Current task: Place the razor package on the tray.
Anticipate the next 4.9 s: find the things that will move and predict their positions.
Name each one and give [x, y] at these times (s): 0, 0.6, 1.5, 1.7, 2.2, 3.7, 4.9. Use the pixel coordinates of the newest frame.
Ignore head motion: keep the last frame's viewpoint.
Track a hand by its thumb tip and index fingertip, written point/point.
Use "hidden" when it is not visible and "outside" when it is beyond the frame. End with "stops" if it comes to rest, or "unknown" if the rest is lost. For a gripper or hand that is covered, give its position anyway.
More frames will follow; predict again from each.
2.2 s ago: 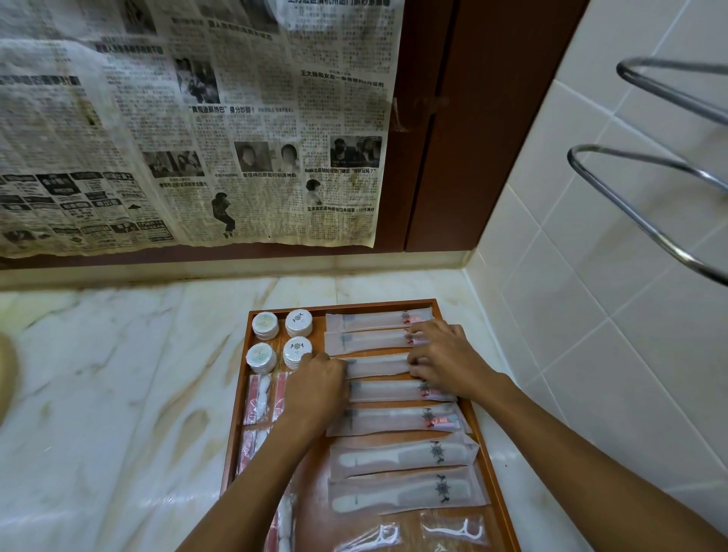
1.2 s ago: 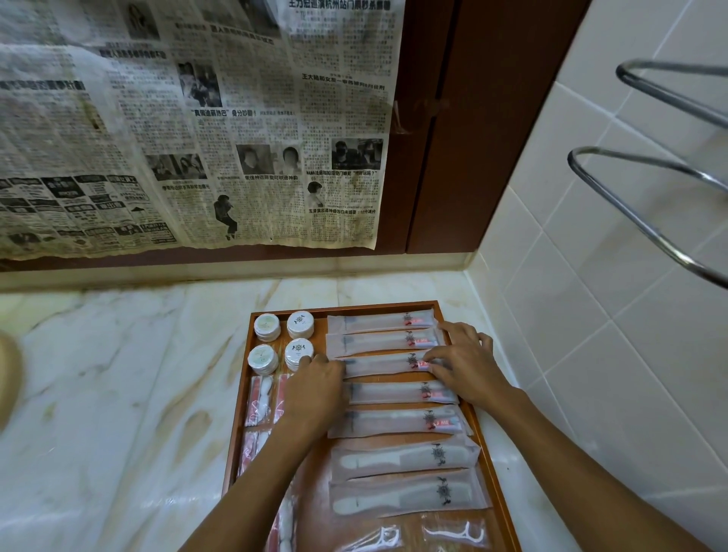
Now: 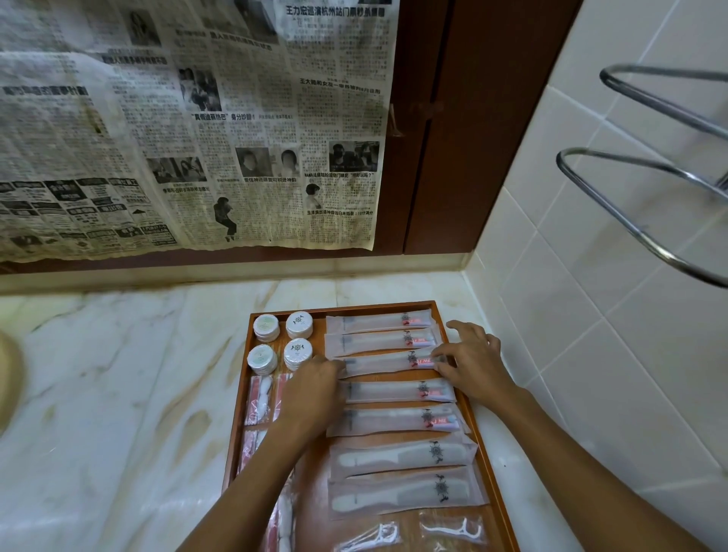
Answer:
left hand: [343, 376]/[346, 358] [338, 384]/[339, 384] [346, 368]/[343, 383] [345, 368]/[342, 383] [346, 376]/[344, 376] [339, 411]/[339, 402] [334, 446]/[334, 443]
right hand: [430, 361]/[429, 352] [436, 387]/[436, 381] [432, 357]/[429, 354] [432, 359]/[431, 355] [426, 376]/[425, 370] [450, 422]/[447, 410] [450, 442]/[446, 428]

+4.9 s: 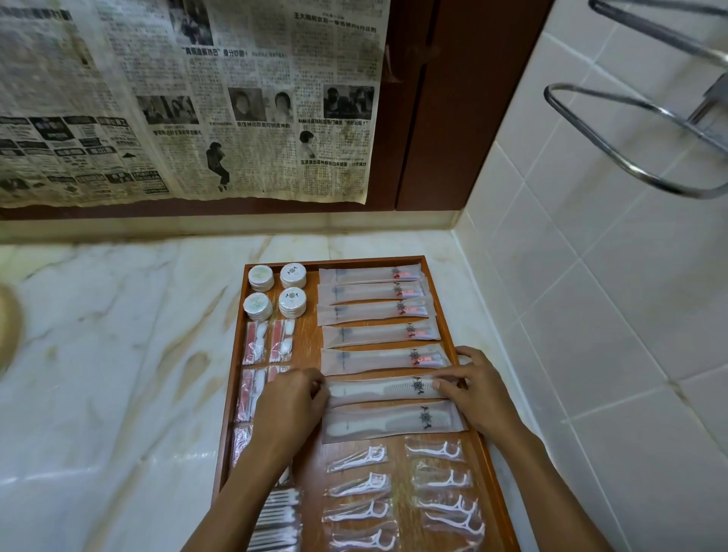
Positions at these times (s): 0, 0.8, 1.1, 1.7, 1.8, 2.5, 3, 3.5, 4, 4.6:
left hand: [327, 382]/[327, 380] [335, 412]/[333, 408] [336, 424]/[336, 412] [418, 438]/[413, 437] [418, 439]/[414, 436] [430, 472]/[421, 480] [430, 475]/[412, 480] [427, 484]/[420, 482] [428, 494]/[416, 494] [437, 526]/[425, 534]
right hand: [434, 380]/[432, 368] [440, 407]/[437, 399] [446, 421]/[444, 408] [456, 448]/[453, 438] [456, 447]/[453, 436] [462, 471]/[458, 459] [465, 465]/[461, 454] [467, 481]/[464, 468] [461, 490]/[458, 481] [471, 521]/[468, 515]

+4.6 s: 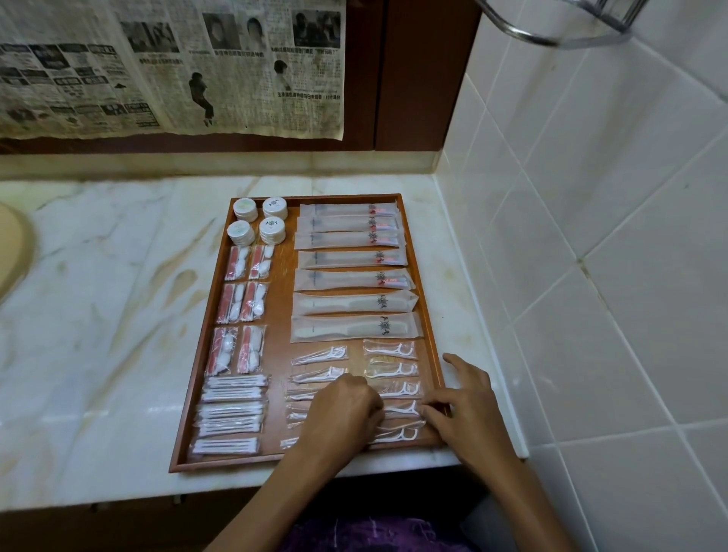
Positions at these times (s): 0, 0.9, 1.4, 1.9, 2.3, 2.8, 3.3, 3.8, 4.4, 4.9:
left hand: [383, 404]/[373, 412] [377, 416]/[374, 418] [385, 415]/[377, 419] [380, 407]/[371, 417] [302, 358]/[305, 349] [305, 350]/[306, 349] [302, 372]/[301, 367] [296, 368]/[295, 362] [302, 379]/[302, 373] [299, 403]/[302, 402]
right hand: [416, 406]/[414, 402] [421, 418]/[416, 417] [423, 410]/[419, 412] [419, 408]/[412, 405] [375, 360]/[369, 352] [335, 348]/[333, 350] [334, 362]/[331, 362] [339, 358]/[334, 358] [331, 376]/[328, 372] [323, 407]/[318, 402]

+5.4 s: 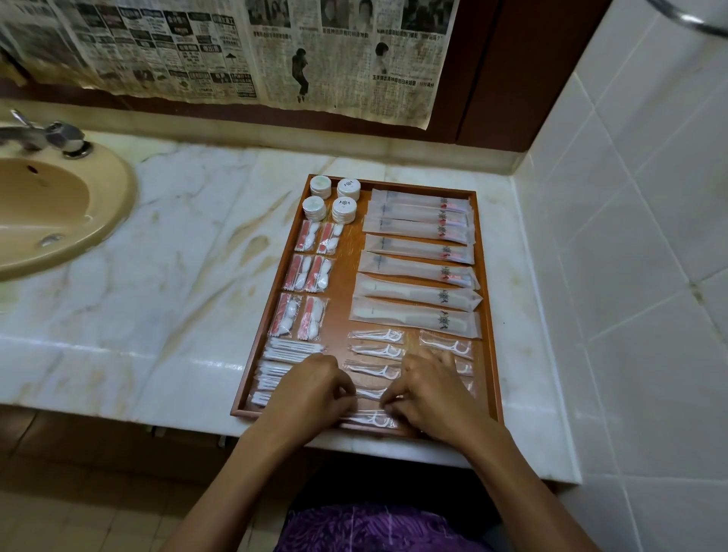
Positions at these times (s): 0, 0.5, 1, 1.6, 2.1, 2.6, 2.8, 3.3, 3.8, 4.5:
white jar with green label: [314, 207] [314, 207] [314, 207] [314, 207] [310, 201] [305, 192] stops
left hand: [362, 396]/[360, 388] [340, 382]/[339, 378] [264, 317]/[268, 318] [295, 213]/[298, 207] [316, 214]/[313, 196] [317, 209]/[315, 197] [319, 198]/[320, 187] [330, 197]/[328, 197] [334, 203]/[332, 196] [334, 206]/[334, 195]
right hand: [376, 399]/[372, 391] [368, 399]/[364, 394] [329, 324]/[323, 316] [336, 216]/[336, 210] [335, 207]/[346, 190] [333, 206]/[342, 189] [349, 207]/[355, 197] [364, 212]/[361, 213] [359, 214]/[356, 218] [356, 213]/[356, 214]

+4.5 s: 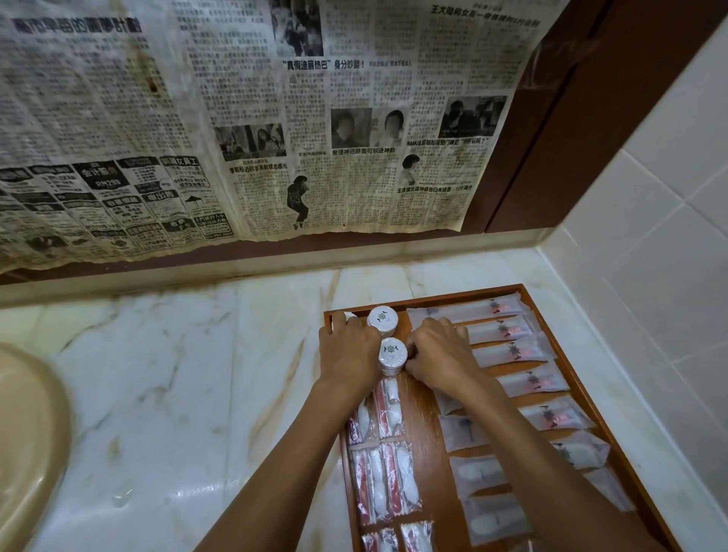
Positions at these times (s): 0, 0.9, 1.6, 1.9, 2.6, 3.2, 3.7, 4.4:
left hand: [374, 353]/[366, 335] [360, 332]/[357, 327] [359, 322]/[356, 313] [360, 321]/[357, 311] [377, 322]/[365, 309] [378, 325]/[367, 311] [374, 324]/[362, 310] [364, 326]/[353, 314]
right hand: [406, 355]/[404, 355] [423, 340]/[410, 345] [409, 321]/[404, 325] [409, 322]/[405, 324] [399, 317]/[395, 314] [391, 320]/[392, 312] [402, 320]/[394, 318] [412, 315]/[404, 318]

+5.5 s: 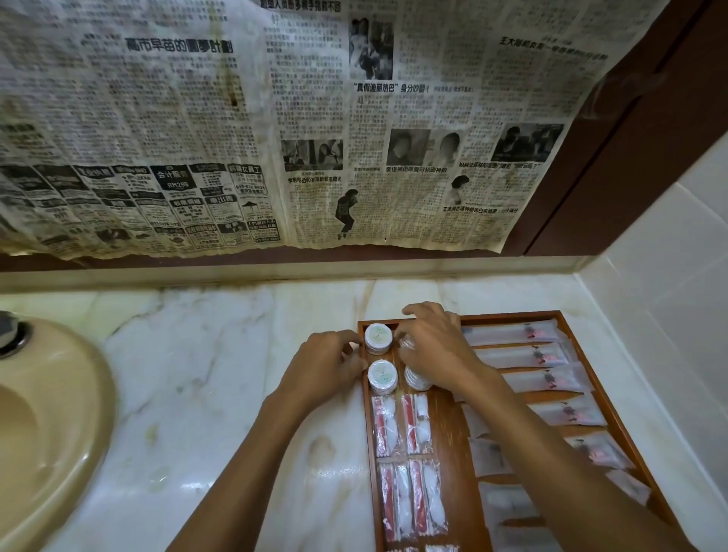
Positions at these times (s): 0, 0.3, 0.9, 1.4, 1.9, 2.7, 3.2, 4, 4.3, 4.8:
left hand: [364, 355]/[365, 339] [381, 398]/[377, 362] [388, 386]/[382, 361] [384, 415]/[378, 396] [395, 433]/[385, 422] [405, 512]/[394, 474] [408, 510]/[393, 473] outside/[401, 544] outside outside
right hand: [401, 343]/[391, 335] [394, 381]/[387, 364] [387, 384]/[375, 350] [423, 406]/[419, 396] [416, 432]/[411, 422] [423, 497]/[410, 474] [427, 490]/[412, 473] outside/[425, 548] outside outside

